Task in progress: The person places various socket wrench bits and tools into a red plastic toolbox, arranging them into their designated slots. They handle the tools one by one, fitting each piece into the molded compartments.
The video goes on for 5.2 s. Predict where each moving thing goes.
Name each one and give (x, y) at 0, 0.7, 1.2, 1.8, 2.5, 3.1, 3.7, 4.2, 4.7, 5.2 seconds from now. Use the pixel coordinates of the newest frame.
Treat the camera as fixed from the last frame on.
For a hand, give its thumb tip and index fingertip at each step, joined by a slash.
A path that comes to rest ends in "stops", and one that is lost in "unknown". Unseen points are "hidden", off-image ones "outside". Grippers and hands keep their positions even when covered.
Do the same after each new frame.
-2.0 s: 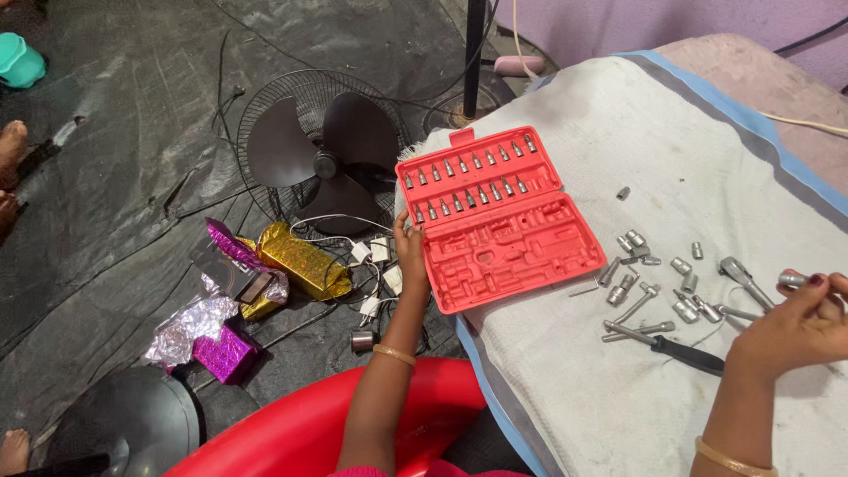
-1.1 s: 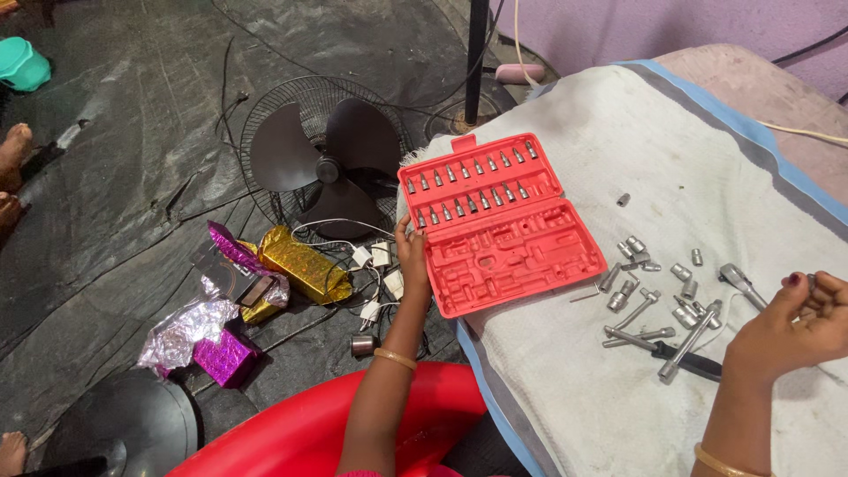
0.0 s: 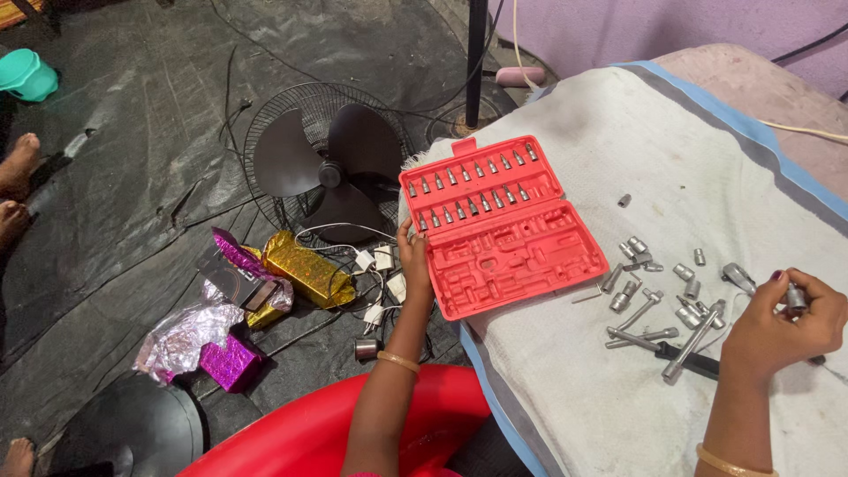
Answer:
small silver bit socket: (795, 298) (686, 251) (568, 194) (548, 191) (552, 183) (540, 184) stops
left hand: (423, 236)/(412, 217) (424, 233)/(414, 215) (427, 235)/(414, 217) (425, 234)/(413, 214) (423, 230)/(411, 213) (425, 232)/(412, 213) (425, 231)/(413, 212) (425, 230)/(414, 214) (423, 229)/(413, 212) (428, 218)/(420, 204)
right hand: (782, 286)/(784, 284) (672, 245)/(673, 237) (569, 201)/(569, 182) (558, 199)/(558, 189) (564, 189)/(563, 180) (557, 188)/(546, 182) (558, 196)/(546, 190) (564, 202)/(552, 177) (614, 193)/(637, 152) (768, 278)/(763, 262)

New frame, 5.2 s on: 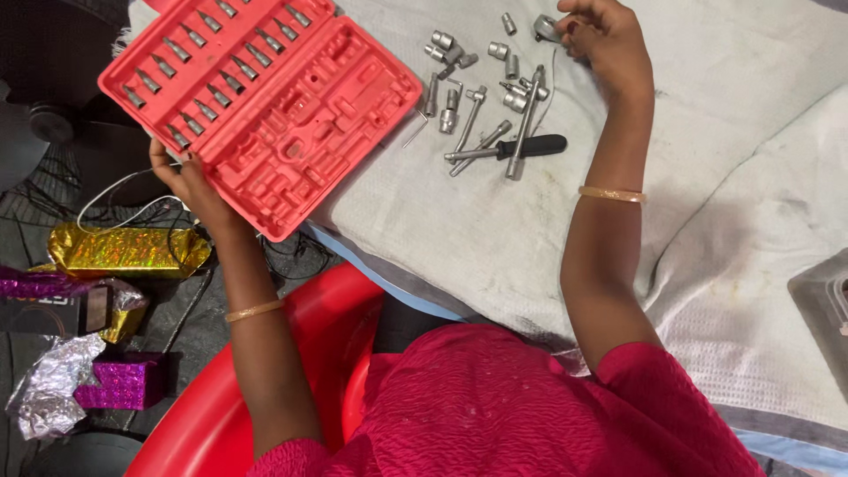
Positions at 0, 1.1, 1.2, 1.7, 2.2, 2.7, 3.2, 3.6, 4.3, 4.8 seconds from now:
small silver bit socket: hidden hidden hidden hidden outside (312, 10) (310, 18) (313, 20) (318, 7) (293, 11)
left hand: (182, 148)/(162, 133) (187, 156)/(163, 143) (187, 155)/(161, 142) (204, 157)/(171, 144) (215, 164)/(186, 148) (210, 164)/(183, 148) (207, 162)/(180, 146) (207, 159)/(181, 144) (194, 163)/(165, 147) (196, 160)/(165, 143)
right hand: (570, 26)/(561, 7) (499, 94)/(523, 77) (492, 105)/(514, 81) (515, 58)/(517, 53) outside (321, 14)/(314, 12) (349, 45)/(312, 21) (348, 48)/(316, 24) (332, 7)/outside (323, 26)/(297, 11)

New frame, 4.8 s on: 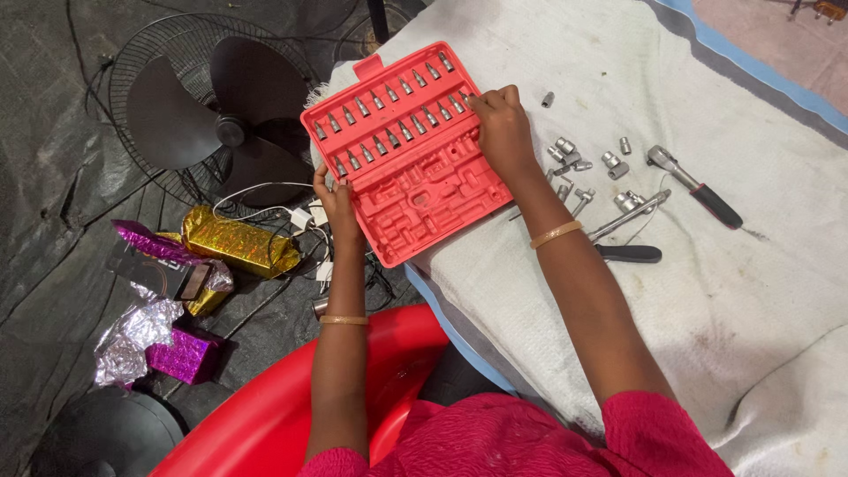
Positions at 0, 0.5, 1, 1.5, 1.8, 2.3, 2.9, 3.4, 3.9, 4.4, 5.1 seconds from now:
left hand: (343, 182)/(324, 162) (342, 176)/(324, 160) (342, 178)/(323, 160) (342, 177)/(324, 161) (342, 175)/(324, 160) (346, 176)/(327, 159) (347, 180)/(329, 161) (345, 174)/(330, 157) (344, 171)/(327, 148) stops
right hand: (483, 113)/(469, 99) (489, 120)/(479, 102) (473, 127)/(463, 110) (480, 125)/(471, 101) (480, 131)/(471, 105) (482, 130)/(472, 106) (488, 138)/(476, 98) (551, 120)/(551, 94) (668, 183)/(679, 161) (719, 177)/(719, 176) (699, 201)/(705, 196)

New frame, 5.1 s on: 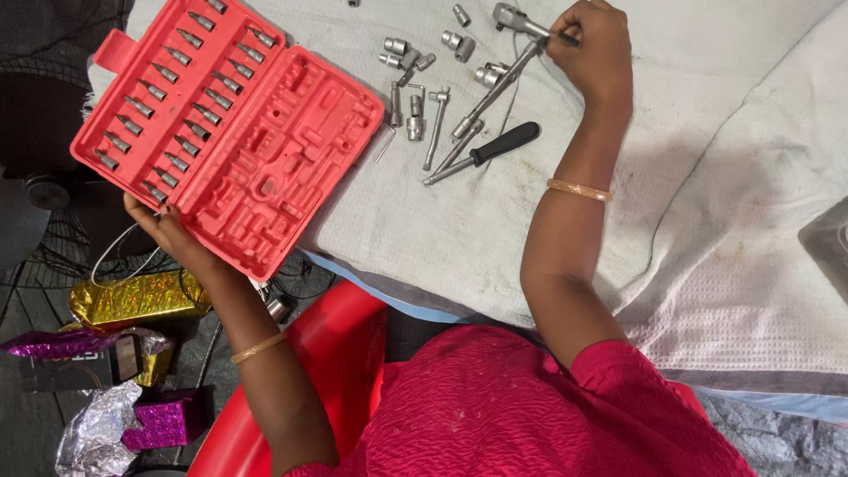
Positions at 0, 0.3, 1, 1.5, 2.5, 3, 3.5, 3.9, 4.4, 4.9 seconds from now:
ratchet wrench with black handle: (546, 33) (552, 66) (562, 66) (588, 59) (371, 117) (241, 152) (264, 160) (265, 152) (272, 160) (279, 158)
left hand: (172, 207)/(128, 186) (178, 207)/(134, 185) (182, 206)/(141, 189) (178, 199)/(135, 182) (161, 201)/(114, 188) (222, 198)/(193, 171) (248, 194)/(228, 178) (251, 193)/(225, 178) (265, 202)/(230, 188) (272, 200)/(235, 192)
right hand: (557, 41)/(559, 33) outside/(599, 8) (561, 77)/(565, 60) (591, 51)/(597, 54) unknown

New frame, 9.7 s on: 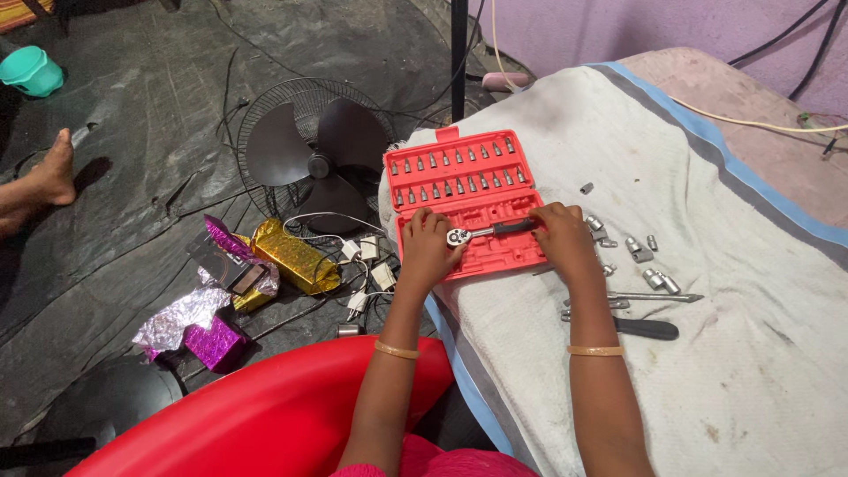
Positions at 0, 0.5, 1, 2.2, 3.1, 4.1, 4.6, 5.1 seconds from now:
left hand: (464, 247)/(448, 225) (465, 247)/(450, 226) (465, 245)/(452, 224) (466, 247)/(456, 221) (465, 248)/(455, 224) (465, 248)/(455, 227) (458, 244)/(447, 224) (399, 227)/(394, 210)
right hand: (535, 233)/(532, 210) (534, 235)/(536, 199) (533, 235)/(534, 210) (535, 236)/(529, 215) (537, 234)/(529, 216) (545, 230)/(537, 209) (742, 256)/(762, 231) unknown

